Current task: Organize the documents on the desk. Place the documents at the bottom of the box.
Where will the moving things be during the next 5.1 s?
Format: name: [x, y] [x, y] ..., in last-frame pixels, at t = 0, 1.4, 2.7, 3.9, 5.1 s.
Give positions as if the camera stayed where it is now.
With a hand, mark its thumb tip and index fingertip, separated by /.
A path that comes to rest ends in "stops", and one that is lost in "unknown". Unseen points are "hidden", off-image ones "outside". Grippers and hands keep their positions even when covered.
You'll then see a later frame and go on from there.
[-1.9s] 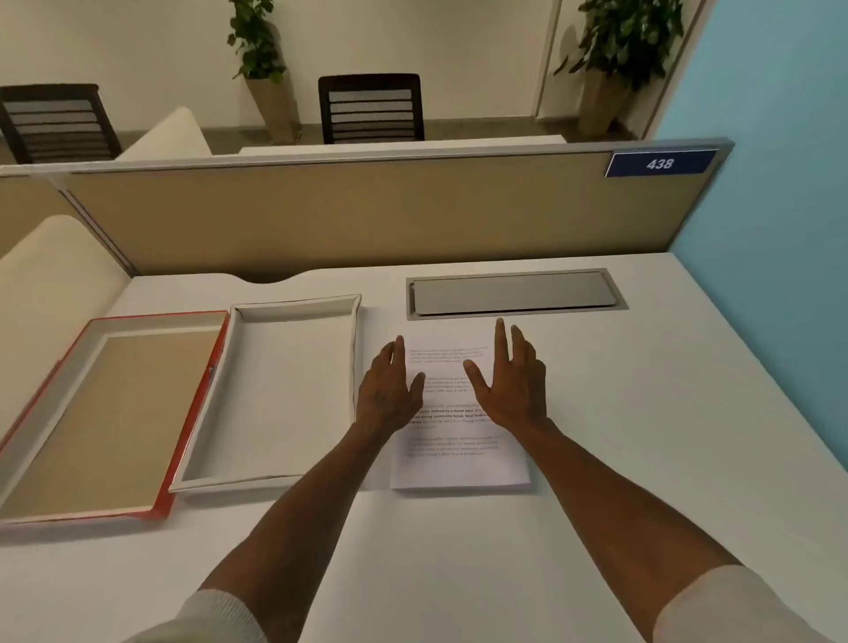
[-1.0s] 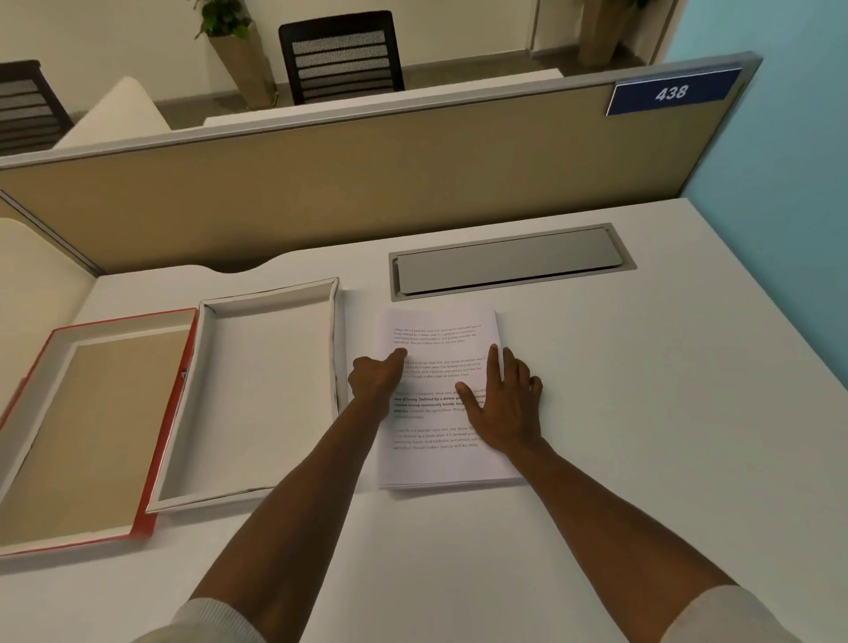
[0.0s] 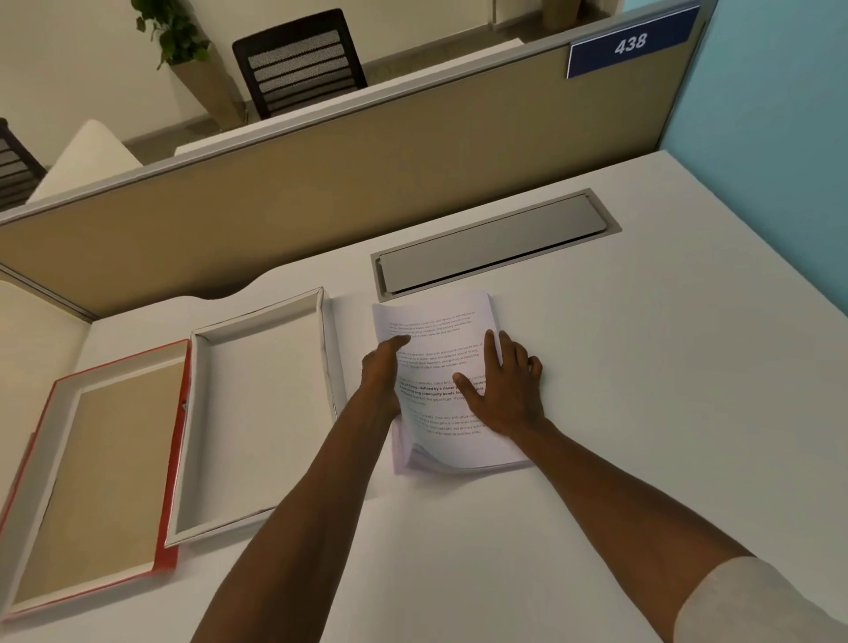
stack of printed white documents: [447, 381] [422, 337] [416, 381] [166, 448] [157, 425]
left hand: [411, 341]/[411, 346] [381, 330]/[369, 312] [394, 387]/[383, 365] [197, 425]/[198, 407] [232, 417]/[195, 387]
right hand: [459, 375]/[490, 336] [481, 299]/[494, 292] [479, 373]/[497, 352] [278, 375]/[298, 375] [290, 406]/[312, 359]

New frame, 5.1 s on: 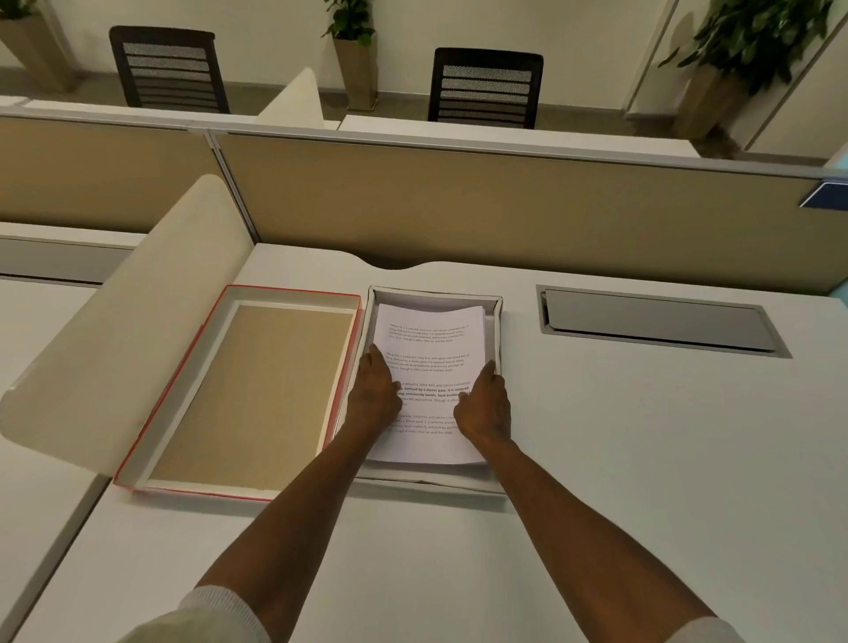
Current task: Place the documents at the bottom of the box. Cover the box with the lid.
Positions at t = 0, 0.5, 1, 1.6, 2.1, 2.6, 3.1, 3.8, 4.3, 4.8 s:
stack of printed white documents: [427, 381] [425, 386] [414, 399] [392, 434] [392, 434] [392, 434] [392, 434] hidden hidden hidden
orange-edged box lid: [249, 390] [249, 390] [249, 390] [249, 390] [262, 392] [271, 361] [330, 348] [423, 360] [430, 374] [429, 381]
left hand: [399, 387]/[374, 346] [397, 384]/[385, 362] [403, 405]/[392, 372] [214, 461]/[155, 435] [138, 439]/[126, 435] [188, 384]/[167, 365] [225, 383]/[254, 368] [333, 404]/[330, 380] [353, 420]/[342, 391] [354, 437]/[339, 404]
right hand: [458, 399]/[490, 364] [434, 416]/[461, 382] [417, 423]/[442, 393] [308, 502]/[312, 457] [305, 504]/[313, 457] [244, 344]/[270, 330] [327, 327]/[333, 311] [506, 390]/[493, 384] [500, 423]/[498, 405] [500, 436]/[513, 409]

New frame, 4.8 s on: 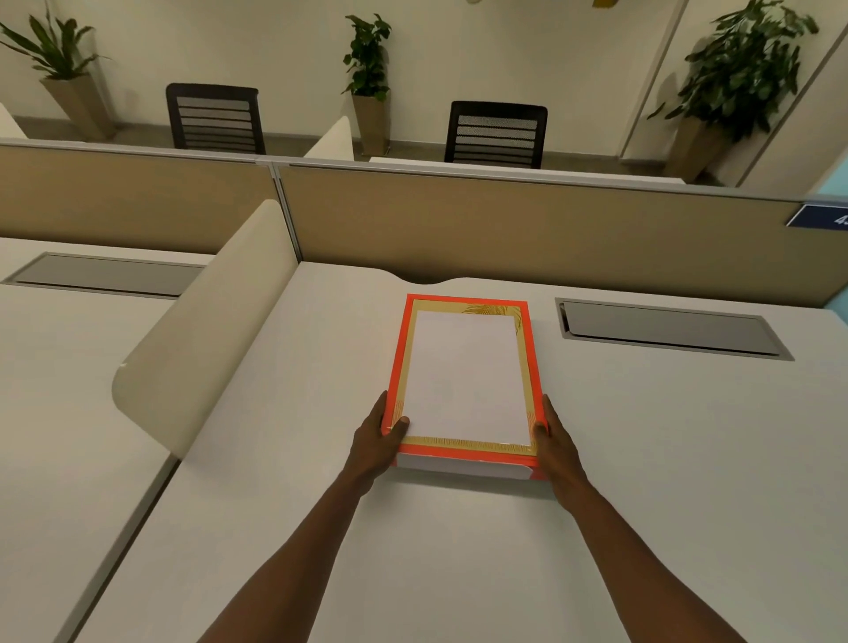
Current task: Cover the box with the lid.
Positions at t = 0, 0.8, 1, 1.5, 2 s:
left hand: [407, 417]/[390, 391] [440, 390]/[408, 353] [442, 388]/[409, 354] [441, 376]/[415, 341] [404, 416]/[383, 387]
right hand: [537, 417]/[546, 396] [504, 393]/[524, 368] [502, 383]/[522, 368] [493, 366]/[514, 343] [521, 422]/[542, 405]

